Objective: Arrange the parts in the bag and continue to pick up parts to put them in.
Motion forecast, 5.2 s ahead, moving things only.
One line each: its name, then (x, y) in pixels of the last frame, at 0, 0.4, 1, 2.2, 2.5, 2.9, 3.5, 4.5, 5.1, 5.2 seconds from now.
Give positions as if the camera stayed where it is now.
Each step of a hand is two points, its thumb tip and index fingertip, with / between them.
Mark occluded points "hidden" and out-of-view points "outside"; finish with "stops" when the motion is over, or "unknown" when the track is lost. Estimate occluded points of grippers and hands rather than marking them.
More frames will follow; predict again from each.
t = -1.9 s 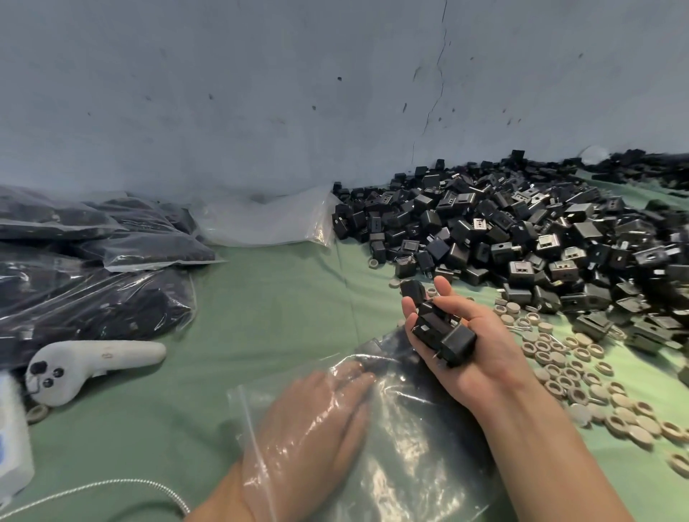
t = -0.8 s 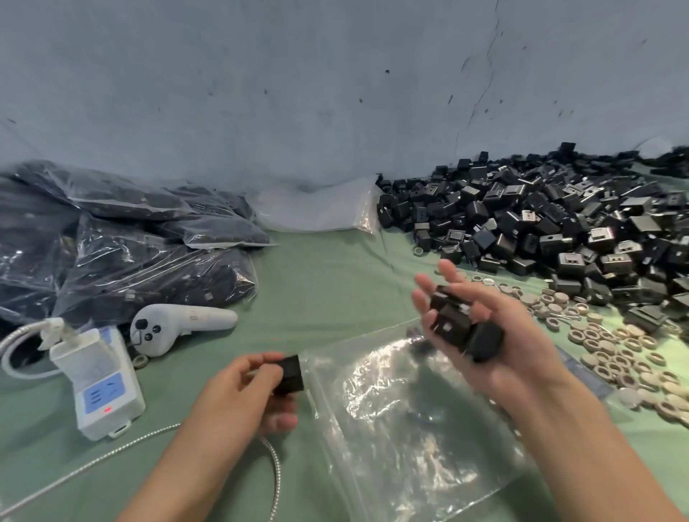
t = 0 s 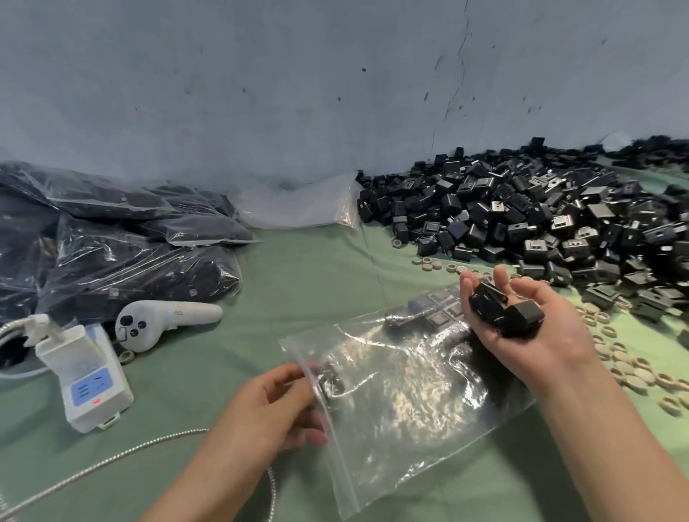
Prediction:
clear zip bag: (415, 387) (418, 388) (421, 389) (418, 359) (417, 362) (423, 374) (423, 374) (409, 371) (425, 368) (425, 367)
black plastic part: (326, 384) (373, 385) (415, 353) (423, 313) hidden hidden hidden hidden hidden hidden
black plastic part: (488, 308) (484, 311) (479, 299) (469, 283) (449, 288) (389, 318) (336, 326) (321, 407) (395, 358) (396, 358)
black plastic part: (492, 293) (490, 296) (488, 286) (477, 273) (456, 275) (391, 299) (357, 330) (393, 290) (513, 268) (509, 267)
black plastic part: (522, 319) (518, 324) (511, 311) (496, 294) (478, 296) (421, 329) (386, 360) (423, 328) (528, 301) (524, 301)
left hand: (317, 380)/(327, 371) (369, 379)/(364, 365) (404, 377)/(415, 353) (420, 338)/(432, 316) (369, 346)/(373, 340) (322, 314)/(337, 304) (316, 315)/(323, 329) (327, 414)/(361, 376) (415, 384)/(401, 315) (423, 388)/(378, 301)
right hand: (506, 279)/(495, 261) (500, 282)/(492, 266) (495, 270)/(485, 258) (482, 256)/(474, 245) (459, 266)/(451, 247) (398, 289)/(387, 268) (360, 320)/(346, 300) (397, 285)/(381, 265) (518, 262)/(511, 244) (516, 262)/(509, 244)

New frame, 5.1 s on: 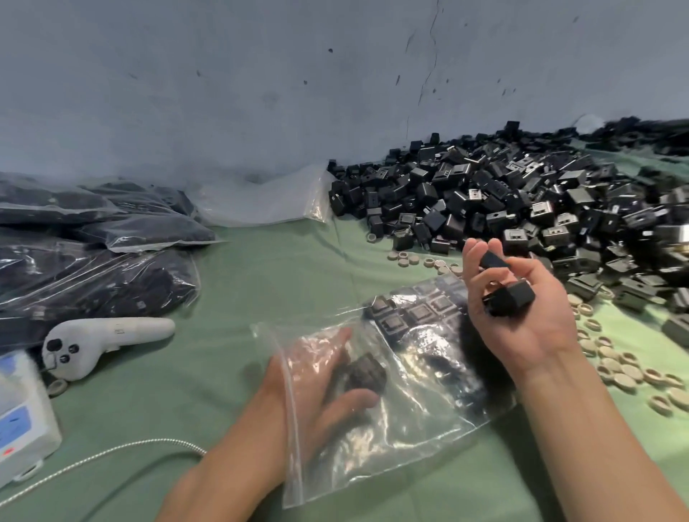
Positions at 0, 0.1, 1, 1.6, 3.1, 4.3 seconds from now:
black plastic part: (366, 375) (367, 374) (380, 355) (383, 355) hidden hidden
black plastic part: (493, 263) (489, 262) (476, 262) (467, 261) (312, 400) (409, 385)
black plastic part: (510, 298) (506, 299) (498, 305) (484, 311) (481, 298) (490, 264)
left hand: (388, 405)/(372, 324) (397, 411)/(347, 307) (404, 374)/(396, 361) (409, 369)/(395, 358) (329, 420)/(322, 393) (418, 408)/(409, 367)
right hand: (499, 257)/(491, 236) (496, 257)/(488, 236) (490, 245)/(461, 248) (481, 241)/(444, 256) (496, 273)/(481, 266) (483, 251)/(477, 253)

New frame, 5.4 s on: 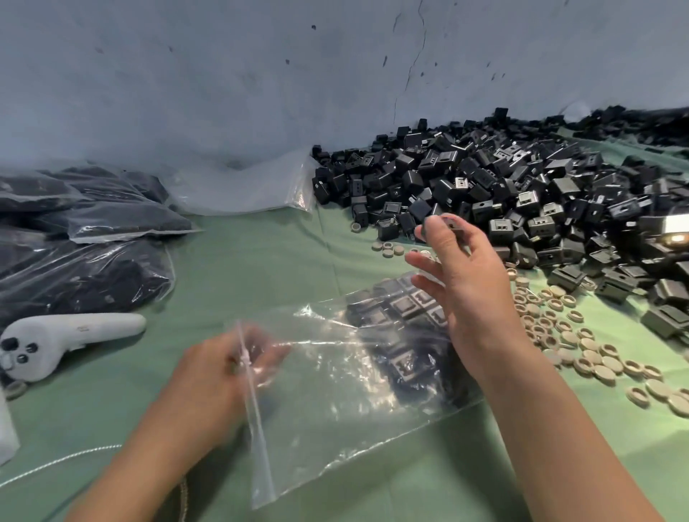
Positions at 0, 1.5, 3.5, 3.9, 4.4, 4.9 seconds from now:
clear zip bag: (361, 377) (390, 367) (359, 385) (355, 386) (355, 381) (356, 376)
black plastic part: (449, 227) (240, 411) (412, 409) (412, 412) (420, 411) (426, 394)
left hand: (285, 346)/(281, 351) (243, 420)/(251, 400) (417, 446)/(398, 410) (400, 429)/(408, 396) (397, 433)/(407, 398) (425, 407)/(384, 406)
right hand: (436, 213)/(439, 211) (300, 368)/(257, 325) (409, 248)/(388, 246) (419, 259)/(401, 256) (417, 262)/(402, 256) (410, 269)/(395, 263)

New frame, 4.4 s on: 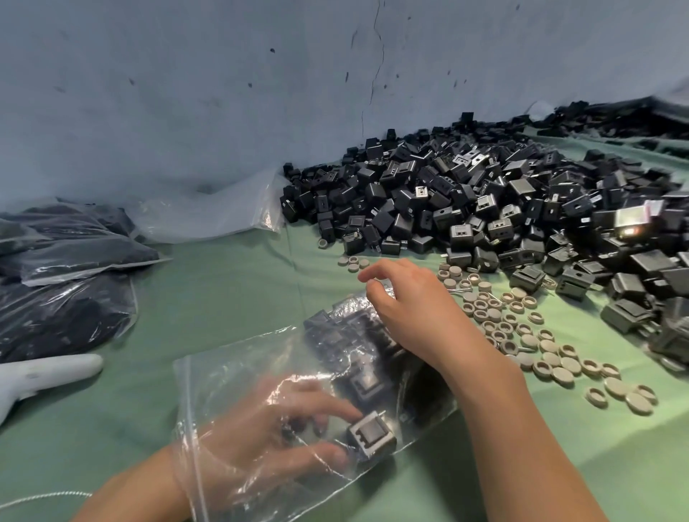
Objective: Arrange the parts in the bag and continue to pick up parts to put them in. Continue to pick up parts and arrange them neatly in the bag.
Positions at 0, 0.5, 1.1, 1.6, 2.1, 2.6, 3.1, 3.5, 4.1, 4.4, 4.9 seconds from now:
clear zip bag: (321, 404) (323, 398) (331, 395) (325, 399) (365, 362) stops
black plastic part: (371, 434) (381, 414) hidden hidden hidden hidden hidden hidden hidden hidden hidden
handful of black plastic parts: hidden hidden hidden hidden hidden hidden hidden (386, 234) (356, 230) (328, 233) (289, 257)
left hand: (348, 460)/(359, 421) (378, 428)/(340, 430) (191, 345)/(218, 346) (183, 355)/(188, 366) (257, 271)/(257, 255) (401, 225)/(392, 202) (410, 246)/(390, 219) (400, 236)/(383, 214) (375, 201)/(367, 212) (330, 196)/(332, 210) (268, 205)/(291, 217)
right hand: (370, 277)/(358, 272) (364, 285)/(352, 279) (312, 322)/(315, 291) (292, 324)/(297, 296) (352, 258)/(351, 232) (423, 254)/(414, 238) (416, 253)/(406, 240) (428, 252)/(417, 240) (429, 250)/(414, 237) (421, 243)/(410, 226) (319, 250)/(303, 242)

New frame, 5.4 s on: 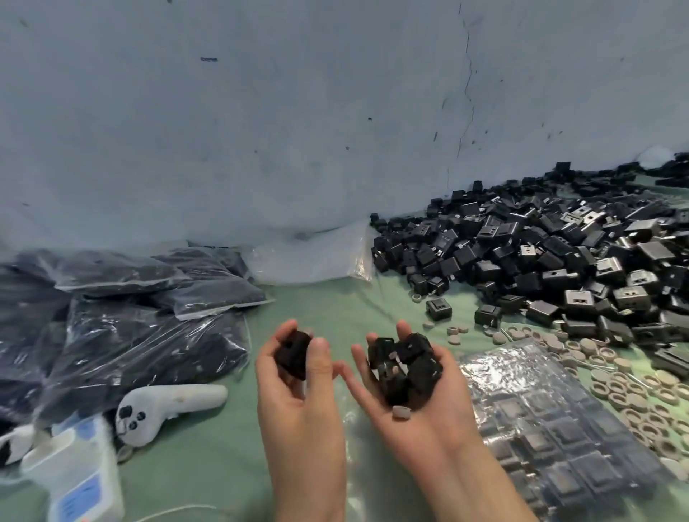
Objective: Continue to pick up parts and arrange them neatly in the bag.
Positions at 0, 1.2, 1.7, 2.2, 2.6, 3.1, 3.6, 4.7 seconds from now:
clear zip bag: (495, 441) (495, 441) (448, 456) (452, 464) (454, 463) (455, 464) stops
black plastic part: (294, 353) (298, 442) (358, 438) (370, 418) (376, 423) (379, 414) (390, 400) (425, 378)
black plastic part: hidden hidden (504, 363) (486, 370) (493, 375) (486, 382) (492, 380) (493, 379)
handful of black plastic parts: (405, 369) outside (516, 334) (495, 342) (505, 348) (503, 358) (509, 357) (510, 356)
left hand: (311, 339)/(296, 327) (324, 445)/(296, 420) (371, 449)/(356, 395) (365, 473)/(355, 392) (366, 466)/(362, 448) (386, 474)/(384, 422) (387, 439)/(397, 425) (396, 426)/(422, 388)
right hand: (414, 332)/(398, 318) outside (522, 304)/(498, 308) (501, 315)/(479, 316) (512, 320)/(488, 318) (502, 329)/(483, 324) stops

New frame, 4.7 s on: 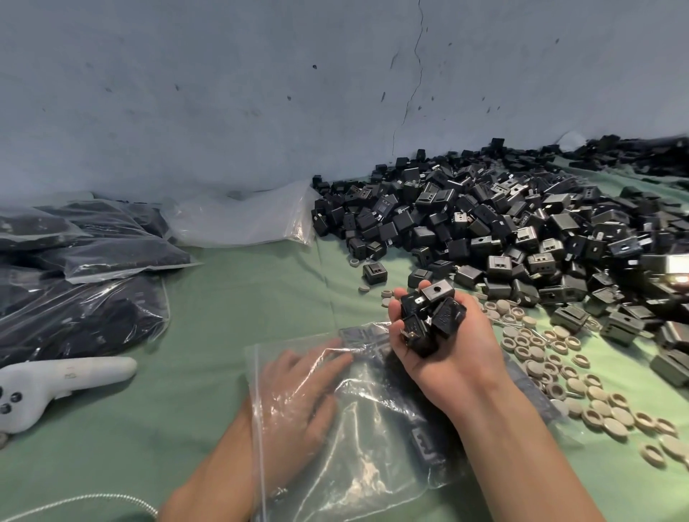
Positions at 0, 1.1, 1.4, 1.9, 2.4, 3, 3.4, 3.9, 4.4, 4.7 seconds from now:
clear zip bag: (382, 420) (430, 400) (430, 400) (364, 423) (366, 421) (366, 426) (366, 419) stops
black plastic part: (420, 337) (334, 355) (203, 377) (305, 408) (342, 387) (362, 361) (360, 362) hidden hidden hidden
black plastic part: (413, 306) (335, 319) (373, 308) (406, 300) (428, 303) (432, 302) (406, 308) (301, 354) (272, 361) (278, 354)
handful of black plastic parts: (436, 314) (366, 320) (403, 308) (438, 303) (459, 307) (463, 306) (439, 312) (337, 346) (324, 350) (332, 345)
left hand: (325, 386)/(352, 348) (344, 381)/(336, 327) (221, 381)/(199, 368) (303, 420)/(308, 373) (327, 405)/(318, 395) (345, 399)/(356, 383) (217, 365)/(250, 365) (326, 385)/(311, 336) (296, 374)/(276, 352) (281, 366)/(268, 361)
right hand: (434, 290)/(419, 284) (365, 293)/(343, 292) (402, 282)/(377, 280) (434, 279)/(415, 274) (457, 283)/(435, 277) (460, 283)/(439, 275) (435, 283)/(413, 280) (329, 317)/(309, 326) (310, 320)/(292, 333) (319, 315)/(300, 332)

